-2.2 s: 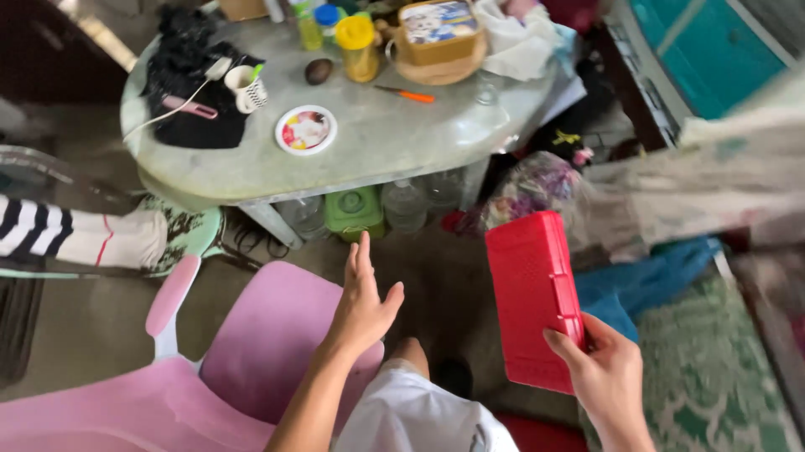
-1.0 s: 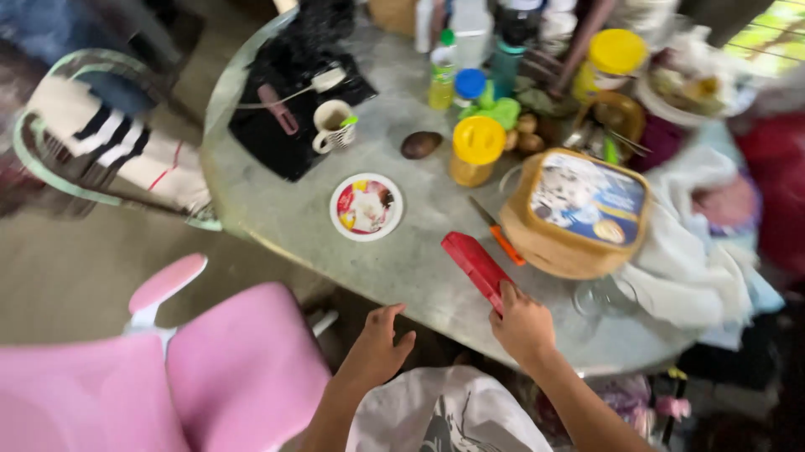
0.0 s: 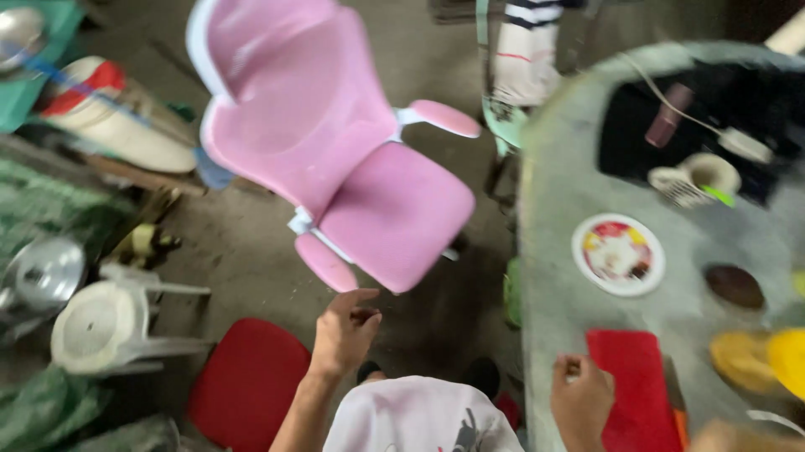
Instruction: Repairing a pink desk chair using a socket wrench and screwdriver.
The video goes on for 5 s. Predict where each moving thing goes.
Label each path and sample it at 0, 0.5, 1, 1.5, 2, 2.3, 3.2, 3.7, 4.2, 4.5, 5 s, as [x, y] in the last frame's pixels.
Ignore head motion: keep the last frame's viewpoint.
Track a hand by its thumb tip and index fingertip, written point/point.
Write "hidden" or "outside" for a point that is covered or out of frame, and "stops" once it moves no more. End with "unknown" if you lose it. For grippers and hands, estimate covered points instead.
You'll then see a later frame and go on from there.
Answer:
small silver bolt: hidden hidden hidden hidden [288, 324] [290, 315] outside outside outside outside outside
left hand: [375, 316]/[372, 291] [189, 382]/[195, 382] [129, 447]/outside [163, 439]/[162, 450] [260, 365]/[258, 369] [242, 369]/[240, 372] outside outside outside outside outside
right hand: [558, 358]/[571, 354] [345, 334]/[351, 320] [203, 342]/[201, 326] [227, 344]/[236, 335] [287, 324]/[290, 320] [291, 318]/[292, 314] outside outside outside outside outside

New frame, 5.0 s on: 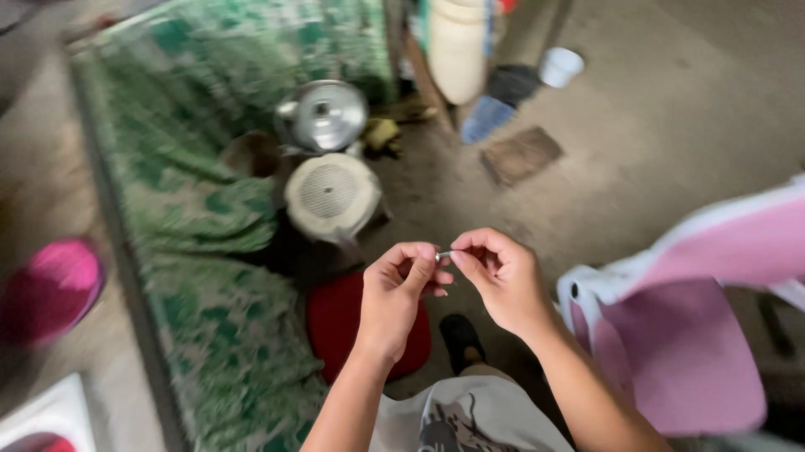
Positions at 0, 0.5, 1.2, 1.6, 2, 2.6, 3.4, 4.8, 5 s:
small silver bolt: [444, 255] [652, 256] [723, 202] hidden hidden hidden outside hidden hidden
left hand: [430, 254]/[441, 255] [565, 223]/[563, 220] [725, 192]/[721, 192] [793, 174]/[778, 175] outside outside outside outside outside
right hand: [460, 256]/[458, 249] [665, 252]/[646, 259] [752, 206]/[712, 219] [793, 300]/[802, 308] [717, 436]/outside outside outside outside outside

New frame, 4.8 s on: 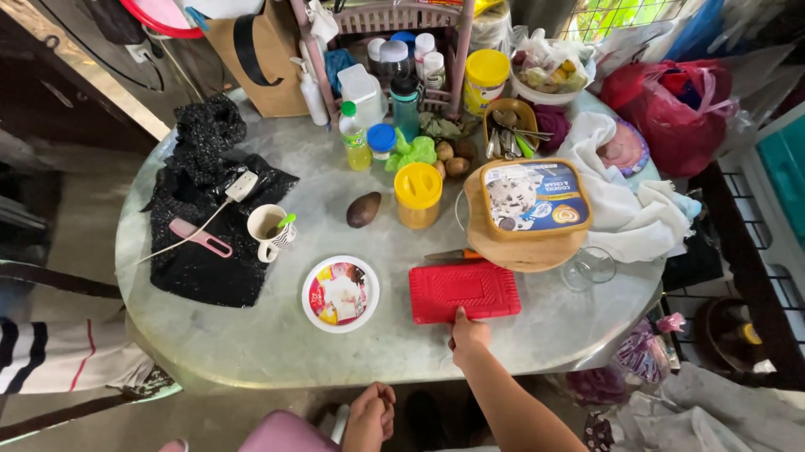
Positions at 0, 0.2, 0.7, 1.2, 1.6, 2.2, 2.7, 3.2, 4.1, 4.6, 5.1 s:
red plastic socket set case: [464, 291] [466, 290] [464, 286] [462, 284] [463, 285] [455, 303] [451, 308] [446, 306] [452, 291] [455, 290] [450, 278]
left hand: [382, 401]/[390, 401] [386, 399]/[397, 400] [406, 334]/[397, 321] [440, 313]/[413, 312] [441, 326]/[423, 324] [433, 356]/[412, 318] [426, 310]/[414, 303] [436, 308]/[420, 313] [447, 292]/[421, 301] [451, 295]/[419, 301] [445, 316]/[417, 302]
right hand: [460, 306]/[456, 318] [464, 300]/[473, 309] [480, 296]/[489, 311] [470, 307]/[479, 309] [446, 303]/[446, 323] [459, 343]/[472, 347] [474, 314]/[482, 308] [460, 305]/[466, 301] [461, 283]/[457, 290] [469, 272]/[468, 282] [449, 293]/[449, 300]

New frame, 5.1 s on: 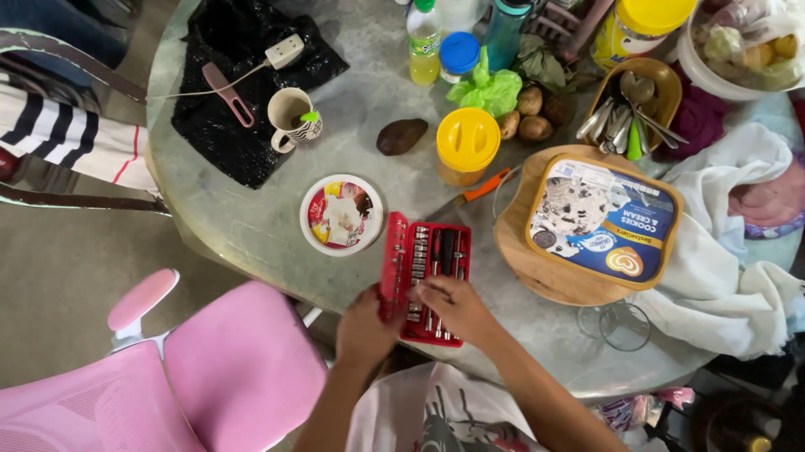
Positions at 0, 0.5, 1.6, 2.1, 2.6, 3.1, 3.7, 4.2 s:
red plastic socket set case: [428, 279] [404, 279] stops
black-handled socket screwdriver: [448, 249] [448, 249] [433, 257] [398, 292] [375, 279] [380, 277] [384, 270] [387, 306]
left hand: [404, 312]/[386, 281] [346, 300]/[339, 304] [360, 321]/[361, 316] [345, 354]/[344, 335] [351, 350]/[341, 343] [355, 336]/[339, 326] [358, 339]/[346, 329] [344, 328]/[335, 317]
right hand: [425, 286]/[423, 291] [445, 253]/[459, 245] [419, 264]/[417, 252] [392, 298]/[391, 287] [370, 287]/[371, 275] [378, 286]/[379, 275] [378, 275]/[380, 268] [365, 312]/[362, 301]

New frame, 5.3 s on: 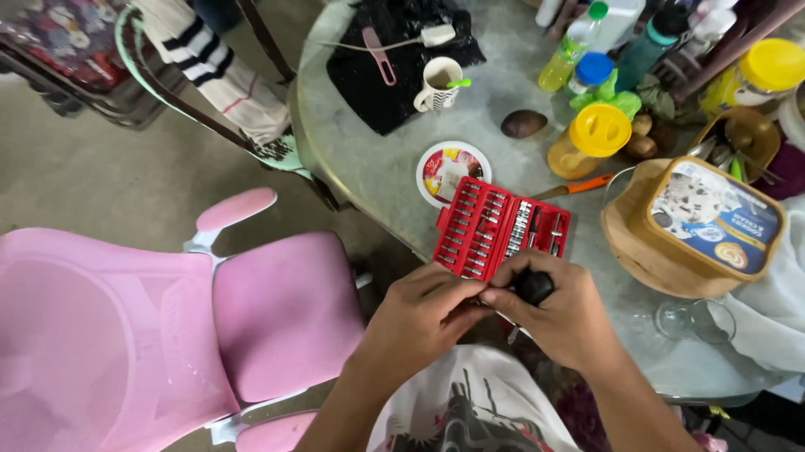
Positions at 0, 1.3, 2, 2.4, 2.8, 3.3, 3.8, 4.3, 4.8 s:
black-handled socket screwdriver: [531, 289] outside outside outside outside outside outside outside outside
left hand: [483, 314]/[480, 290] outside outside outside outside outside outside outside outside
right hand: [487, 296]/[502, 286] outside outside outside outside outside outside outside outside

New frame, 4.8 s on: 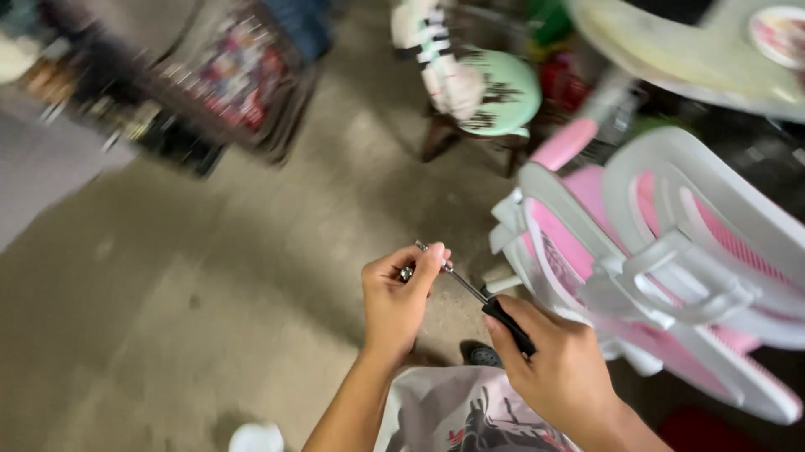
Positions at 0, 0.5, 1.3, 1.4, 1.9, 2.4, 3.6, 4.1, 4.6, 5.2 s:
small silver bolt: [423, 246] [483, 245] [670, 338] [675, 338] [652, 343] [553, 337] [486, 273] [496, 271] [551, 322] [599, 349]
black-handled socket screwdriver: [491, 306] [486, 326] [677, 444] outside [652, 450] [585, 418] [487, 319] [489, 309] [533, 357] [573, 383]
small silver socket bit: [447, 266] [534, 304] [703, 378] [706, 380] [636, 369] [566, 357] [490, 291] [497, 285] [546, 334] [587, 367]
left hand: [434, 247]/[442, 263] [489, 253]/[488, 273] [674, 342]/[704, 331] [684, 345]/[705, 317] [642, 339]/[678, 346] [549, 339]/[563, 341] [487, 277]/[486, 282] [497, 277]/[495, 279] [546, 325]/[543, 326] [597, 353]/[598, 351]
right hand: [487, 324]/[494, 306] [475, 336]/[498, 324] [676, 450]/[644, 403] outside/[653, 407] [636, 449]/[646, 401] [572, 411]/[576, 388] [481, 321]/[491, 314] [487, 312]/[492, 304] [525, 357]/[536, 349] [563, 385]/[579, 379]

